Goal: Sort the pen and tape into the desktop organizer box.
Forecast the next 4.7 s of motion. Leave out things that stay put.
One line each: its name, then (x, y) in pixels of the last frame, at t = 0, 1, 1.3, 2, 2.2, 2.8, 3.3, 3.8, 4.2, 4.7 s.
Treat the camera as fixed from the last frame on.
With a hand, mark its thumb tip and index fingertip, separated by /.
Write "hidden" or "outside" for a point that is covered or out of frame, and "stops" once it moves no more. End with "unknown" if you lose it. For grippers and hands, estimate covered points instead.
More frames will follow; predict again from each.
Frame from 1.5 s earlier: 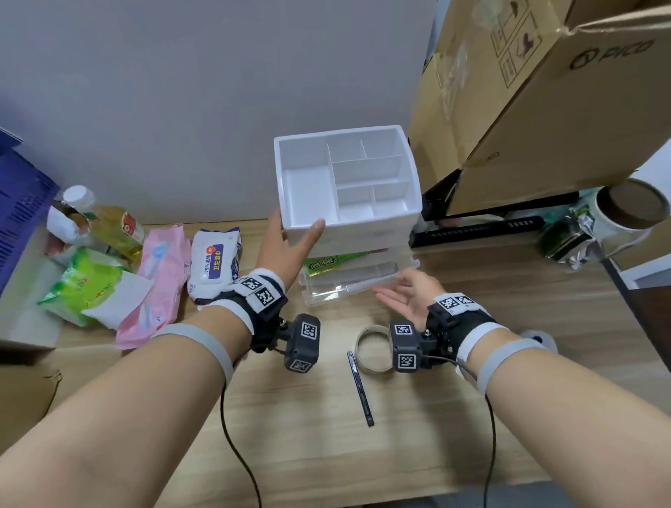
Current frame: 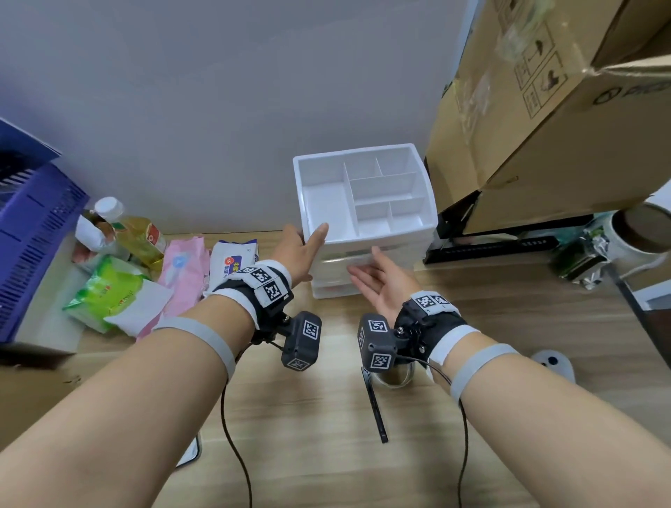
black pen: (375, 406) (375, 406) (373, 404) (416, 403) (417, 354) (354, 265) (350, 279) (363, 275) (333, 218) (340, 203)
roll of tape: (394, 376) (392, 374) (421, 375) (495, 383) (492, 279) (411, 276) (410, 266) (410, 266) hidden hidden
clear plastic drawer: (367, 274) (378, 290) (378, 290) (378, 290) (378, 290) (378, 290) (390, 286) (377, 277) (364, 269) (360, 265)
left hand: (325, 223)/(306, 239) (351, 394)/(341, 395) (381, 402)/(356, 382) (419, 381)/(418, 379) (419, 334)/(417, 337) (357, 299)/(354, 276) (355, 289)/(349, 262) (330, 283)/(347, 280) (330, 245)/(335, 231) (330, 214)/(328, 203)
right hand: (372, 250)/(365, 258) (393, 409)/(388, 385) (416, 393)/(433, 396) (465, 337)/(504, 356) (481, 254)/(496, 281) (421, 291)/(405, 273) (432, 284)/(453, 279) (414, 270)/(420, 270) (403, 257)/(430, 238) (399, 227)/(427, 215)

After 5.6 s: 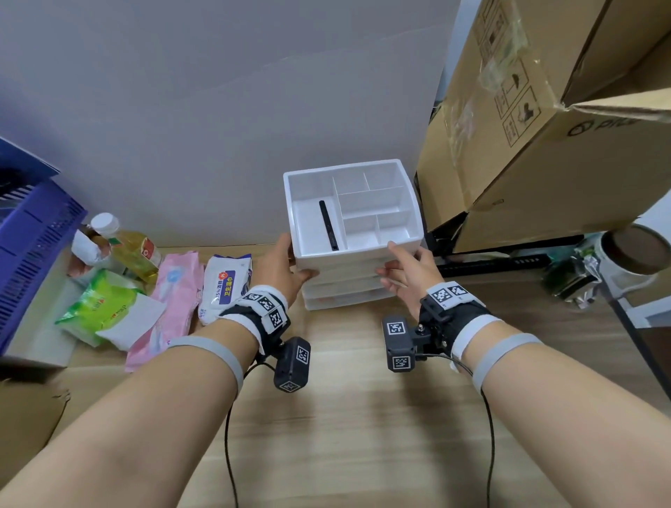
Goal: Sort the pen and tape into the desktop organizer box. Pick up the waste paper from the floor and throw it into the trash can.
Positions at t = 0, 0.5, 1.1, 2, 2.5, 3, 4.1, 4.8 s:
left hand: (317, 270)/(302, 240) (364, 310)/(361, 338) outside outside outside outside outside outside
right hand: (387, 244)/(405, 244) (436, 294)/(449, 287) outside outside outside outside outside outside

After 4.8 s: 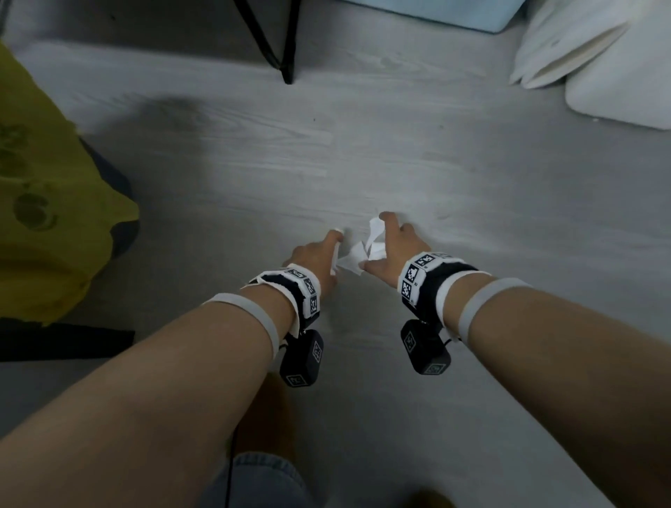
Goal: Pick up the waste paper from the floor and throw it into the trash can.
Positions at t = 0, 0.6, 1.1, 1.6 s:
long white paper scrap: (376, 239) (349, 254) (198, 117) outside
narrow white paper strip: (335, 255) (309, 252) (144, 160) hidden
left hand: (336, 274)/(340, 238) (300, 252)/(297, 245) (116, 156)/(120, 157) outside
right hand: (362, 264)/(381, 218) (360, 260)/(356, 244) (156, 110)/(166, 123) outside

